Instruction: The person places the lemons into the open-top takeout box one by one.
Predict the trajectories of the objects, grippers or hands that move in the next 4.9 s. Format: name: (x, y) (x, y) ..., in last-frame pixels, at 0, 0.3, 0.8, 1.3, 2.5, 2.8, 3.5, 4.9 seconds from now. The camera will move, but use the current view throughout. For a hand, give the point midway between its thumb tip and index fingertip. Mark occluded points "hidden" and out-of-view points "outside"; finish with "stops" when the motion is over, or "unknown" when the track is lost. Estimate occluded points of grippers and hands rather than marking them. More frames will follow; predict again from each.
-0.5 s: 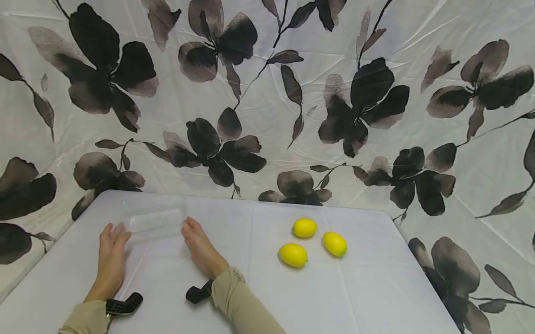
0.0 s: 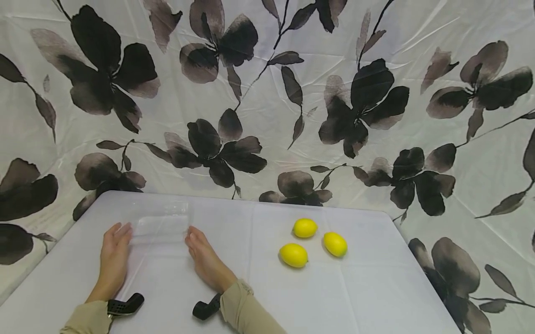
clear plastic takeout box: (159, 225) (164, 227) (172, 229) (185, 234) (227, 250) (234, 251) (238, 254) (243, 252)
left hand: (118, 225) (122, 225) (132, 225) (150, 222) (206, 224) (215, 223) (222, 225) (218, 222)
right hand: (184, 230) (187, 234) (194, 240) (207, 248) (235, 275) (237, 278) (239, 278) (230, 283)

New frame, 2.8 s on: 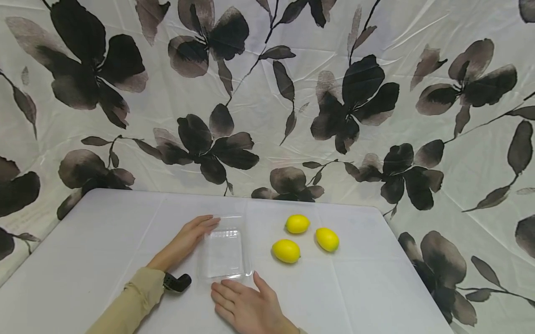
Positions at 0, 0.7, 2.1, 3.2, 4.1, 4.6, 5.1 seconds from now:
clear plastic takeout box: (226, 249) (230, 251) (235, 249) stops
left hand: (207, 220) (214, 223) (210, 219) (213, 248) unknown
right hand: (229, 275) (231, 276) (222, 280) (281, 226) (274, 241) (274, 248) (274, 252)

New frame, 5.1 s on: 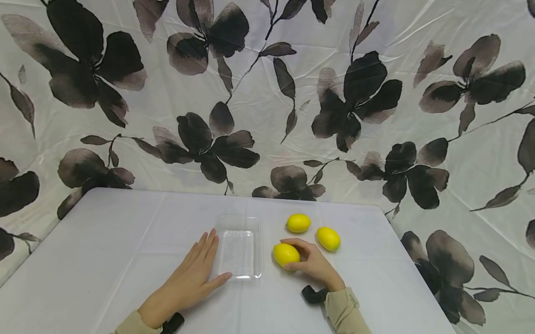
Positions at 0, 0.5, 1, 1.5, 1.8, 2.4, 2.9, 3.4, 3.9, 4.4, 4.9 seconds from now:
yellow lemon: (287, 256) (287, 254) (288, 238) (277, 219) (264, 213) (243, 226) (238, 238) (234, 234) stops
right hand: (275, 252) (276, 251) (275, 234) (262, 214) (251, 207) (229, 222) (224, 235) (228, 228) (226, 236) stops

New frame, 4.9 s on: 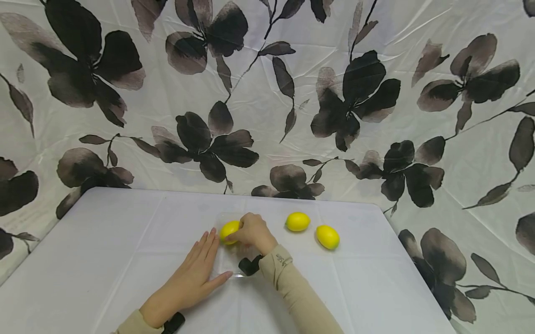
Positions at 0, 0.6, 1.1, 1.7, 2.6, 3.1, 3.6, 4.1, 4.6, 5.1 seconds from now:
right hand: (226, 236) (226, 236) (228, 235) (233, 230) (288, 208) (314, 217) (315, 229) (315, 230) (311, 236) (312, 238)

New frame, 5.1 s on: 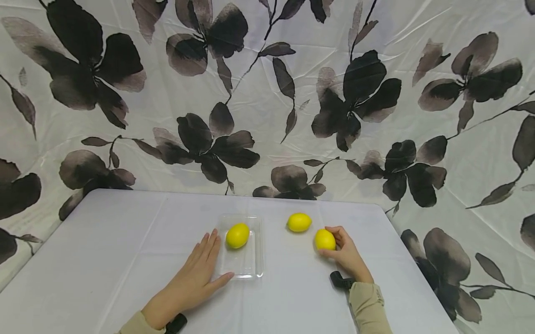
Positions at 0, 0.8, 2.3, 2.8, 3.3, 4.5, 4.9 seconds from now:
yellow lemon: (325, 241) (322, 232) (268, 227) (255, 234) (250, 237) (246, 247) (246, 248)
right hand: (314, 239) (310, 229) (257, 223) (242, 233) (236, 236) (233, 249) (234, 250)

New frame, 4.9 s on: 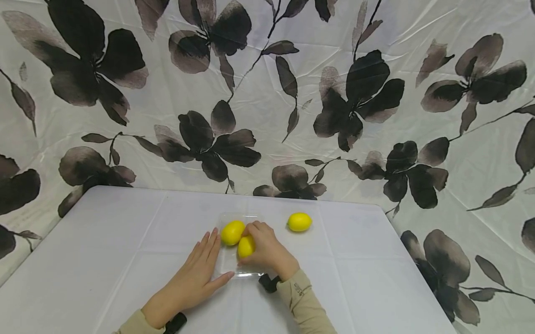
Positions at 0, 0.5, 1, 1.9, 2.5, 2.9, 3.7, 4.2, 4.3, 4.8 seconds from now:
yellow lemon: (299, 222) (299, 222) (299, 222) (299, 222) (298, 223) (295, 227) (288, 234) (285, 237) stops
right hand: (234, 250) (233, 247) (240, 235) (280, 205) (286, 216) (284, 223) (277, 229) (274, 236) (274, 237) (273, 232)

